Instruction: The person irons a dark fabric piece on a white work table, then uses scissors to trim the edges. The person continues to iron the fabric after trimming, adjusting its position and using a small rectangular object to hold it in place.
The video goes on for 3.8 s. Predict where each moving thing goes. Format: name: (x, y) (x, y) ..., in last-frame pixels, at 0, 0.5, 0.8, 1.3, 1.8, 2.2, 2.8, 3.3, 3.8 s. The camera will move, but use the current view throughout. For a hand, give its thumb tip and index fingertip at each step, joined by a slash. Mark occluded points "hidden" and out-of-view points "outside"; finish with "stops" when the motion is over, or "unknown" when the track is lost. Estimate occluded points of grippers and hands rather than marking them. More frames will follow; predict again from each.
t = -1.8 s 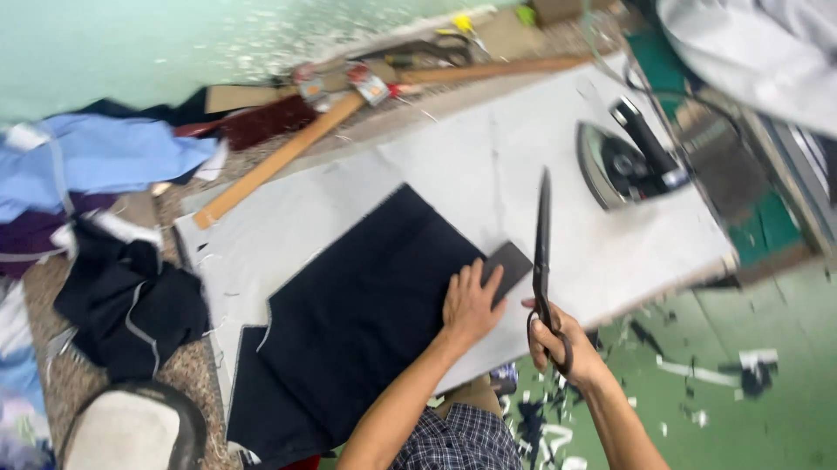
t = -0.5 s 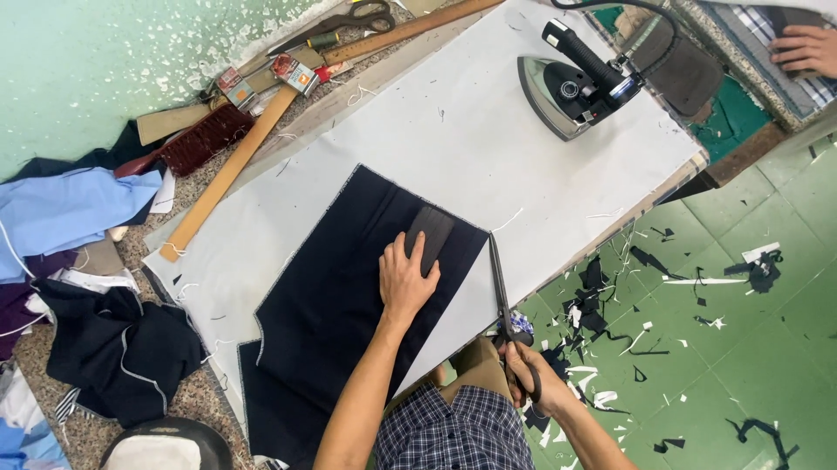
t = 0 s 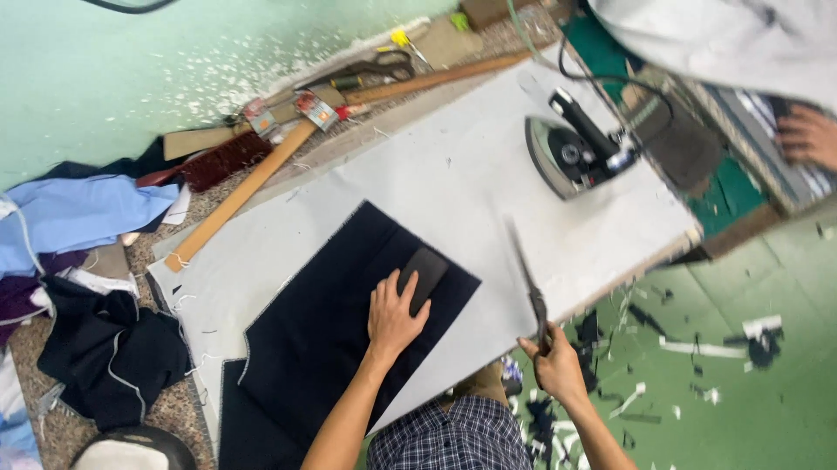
large black tailor's scissors: (535, 295) (423, 172) (364, 149) (353, 145) stops
dark rectangular weight block: (418, 281) (410, 285) (410, 284) (411, 285) (417, 279) (429, 275) (486, 177) stops
steam iron with black handle: (577, 151) (577, 151) (577, 151) (577, 151) (577, 151) (570, 145) (599, 207) (569, 152) (561, 147)
left hand: (426, 300)/(414, 273) (431, 296)/(409, 270) (431, 288)/(409, 269) (431, 289)/(410, 268) (438, 294)/(413, 269) (451, 289)/(430, 264) (515, 178)/(493, 158) (478, 278)/(435, 272) (302, 452)/(286, 448)
right hand: (521, 340)/(538, 327) (460, 194)/(440, 178) (402, 157)/(383, 149) (408, 155)/(399, 134) (612, 264)/(621, 264) (558, 120)/(575, 103) (580, 187)/(590, 166) (549, 126)/(567, 103) (473, 225)/(470, 196)

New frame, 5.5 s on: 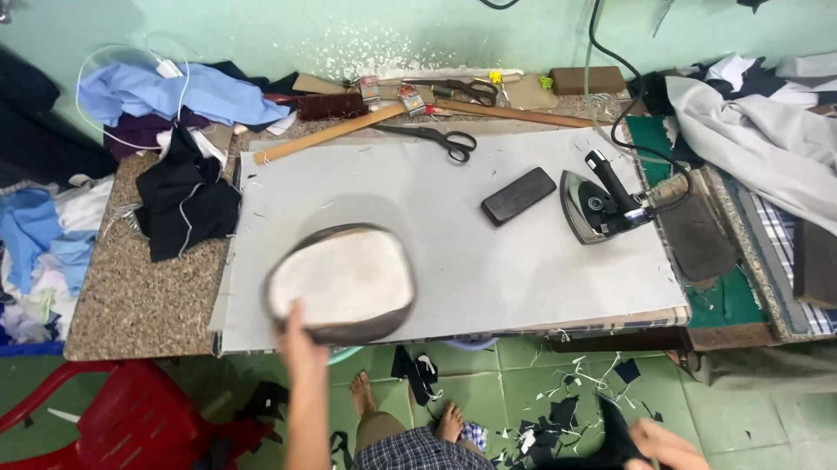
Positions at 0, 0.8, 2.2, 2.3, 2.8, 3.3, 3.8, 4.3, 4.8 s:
dark navy fabric piece: (612, 441) (463, 377) (425, 270) (425, 271) (418, 266) (417, 259) (416, 267) stops
oval white-topped pressing cushion: (341, 283) (355, 271) stops
steam iron with black handle: (600, 204) (600, 204) (600, 204) (600, 204) (600, 204) (600, 204) (597, 196) (598, 207) (538, 260)
left hand: (298, 301)/(289, 299) (405, 340)/(406, 324) (387, 318)/(368, 309) (381, 319)/(368, 308) (365, 305)/(346, 289) (428, 281)/(410, 252) (479, 295)/(454, 265) (454, 323)/(433, 297) (384, 270)/(375, 242)
right hand: (624, 453)/(627, 468) (475, 400)/(469, 382) (476, 295)/(487, 281) (480, 304)/(489, 300) (488, 295)/(504, 275) (454, 281)/(458, 258) (613, 220)/(625, 194) (594, 175)/(601, 182) (530, 236)/(543, 212)

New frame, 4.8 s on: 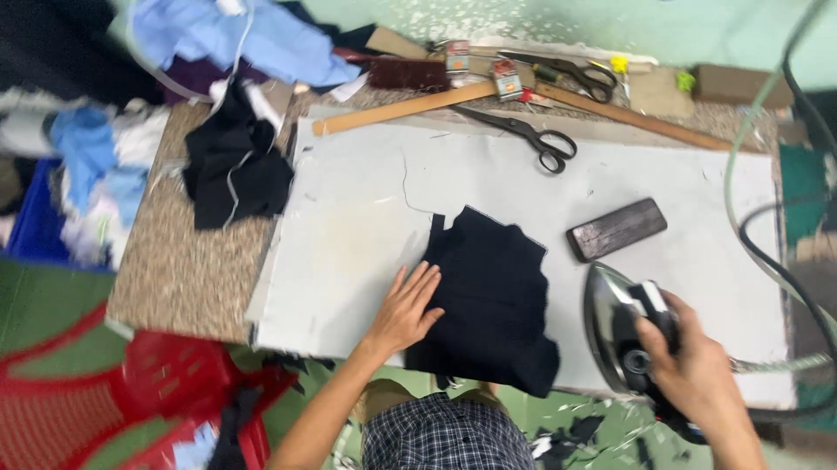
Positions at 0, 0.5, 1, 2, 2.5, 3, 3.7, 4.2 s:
steam iron with black handle: (641, 350) (449, 302) (451, 285) (444, 300) (447, 304) (447, 304) (445, 316) (445, 285)
left hand: (445, 310)/(439, 274) (416, 332)/(422, 258) (412, 336)/(411, 256) (353, 302)/(347, 264) (353, 300)/(349, 264) (353, 300)/(349, 264) (411, 336)/(426, 258) (412, 335)/(414, 250)
right hand: (643, 328)/(664, 295) (441, 281)/(473, 286) (456, 243)/(478, 258) (453, 258)/(482, 264) (448, 263)/(480, 265) (447, 267)/(480, 267) (443, 283)/(469, 290) (443, 260)/(471, 277)

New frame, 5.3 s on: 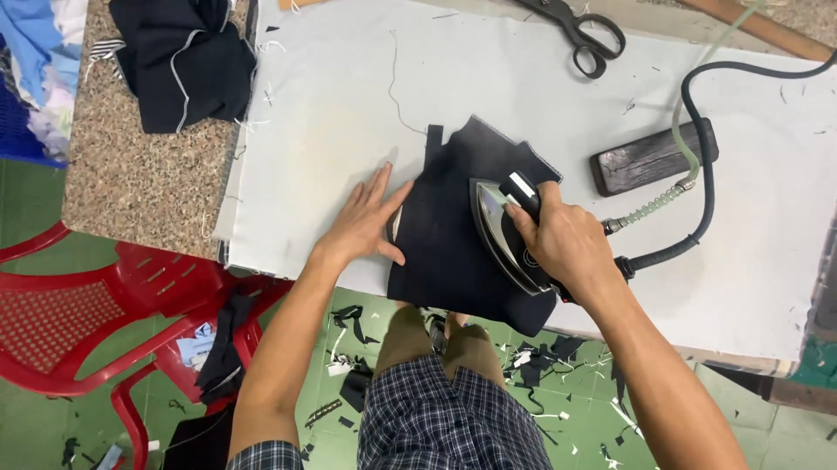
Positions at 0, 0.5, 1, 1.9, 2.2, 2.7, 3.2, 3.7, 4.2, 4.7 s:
steam iron with black handle: (523, 235) (504, 232) (497, 220) (482, 212) (463, 205) (450, 190) (502, 200) (537, 210) (517, 211) (485, 206)
left hand: (404, 270)/(411, 183) (415, 265)/(376, 227) (501, 271)/(442, 261) (517, 274)/(432, 269) stops
right hand: (512, 209)/(541, 206) (485, 222)/(512, 200) (459, 212)/(456, 179) (456, 212)/(471, 180) (433, 200)/(448, 167) (408, 175)/(429, 152) (461, 191)/(481, 167) (509, 209)/(524, 179) (494, 208)/(507, 175) (452, 198)/(466, 167)

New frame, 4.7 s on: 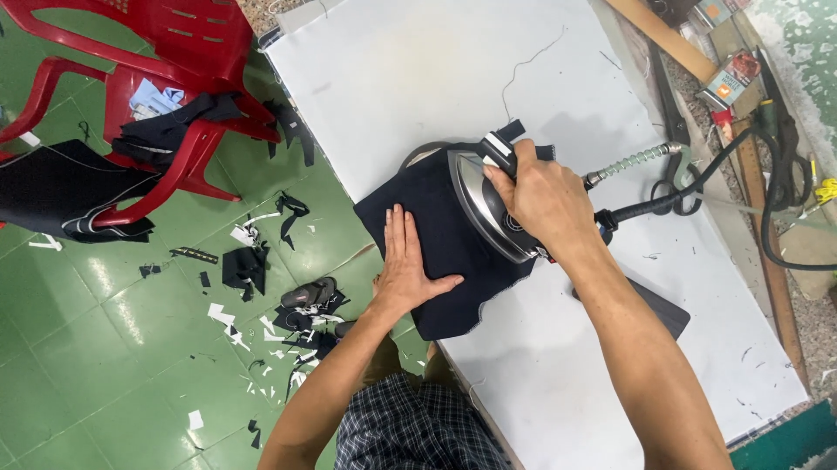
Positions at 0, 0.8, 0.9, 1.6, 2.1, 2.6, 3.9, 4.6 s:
steam iron with black handle: (504, 202) (501, 201) (502, 200) (495, 197) (498, 192) (510, 188) (489, 257) (480, 272)
left hand: (463, 283)/(409, 213) (464, 283)/(411, 213) (464, 282)/(410, 212) (462, 282)/(409, 211) (459, 283)/(407, 211) (437, 276)/(404, 209) (424, 216)/(459, 156) (406, 212)/(455, 150)
right hand: (491, 170)/(520, 162) (479, 165)/(514, 152) (480, 162)/(512, 151) (477, 169)/(511, 149) (477, 168)/(511, 148) (502, 139)/(520, 133) (522, 232)/(527, 264) (525, 245)/(529, 275)

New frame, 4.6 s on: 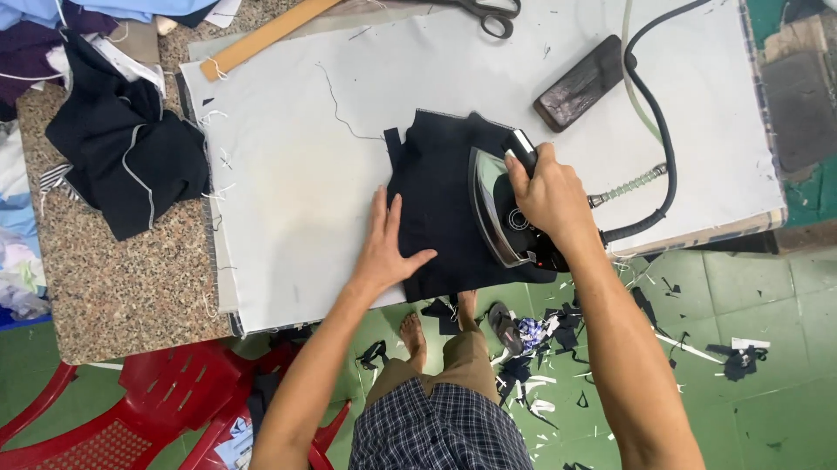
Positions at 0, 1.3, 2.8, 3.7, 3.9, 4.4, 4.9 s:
steam iron with black handle: (518, 209) (549, 228) (566, 229) (575, 289) (498, 277) (433, 229) (436, 228)
left hand: (435, 255)/(397, 194) (432, 271)/(390, 194) (435, 273)/(391, 199) (425, 274)/(377, 206) (416, 276)/(373, 209) (408, 285)/(370, 209) (380, 255)/(371, 211)
right hand: (509, 162)/(535, 166) (542, 188)/(569, 190) (553, 199)/(574, 190) (553, 267)/(581, 255) (473, 249)/(511, 236) (405, 196)/(441, 193) (413, 191)/(443, 191)

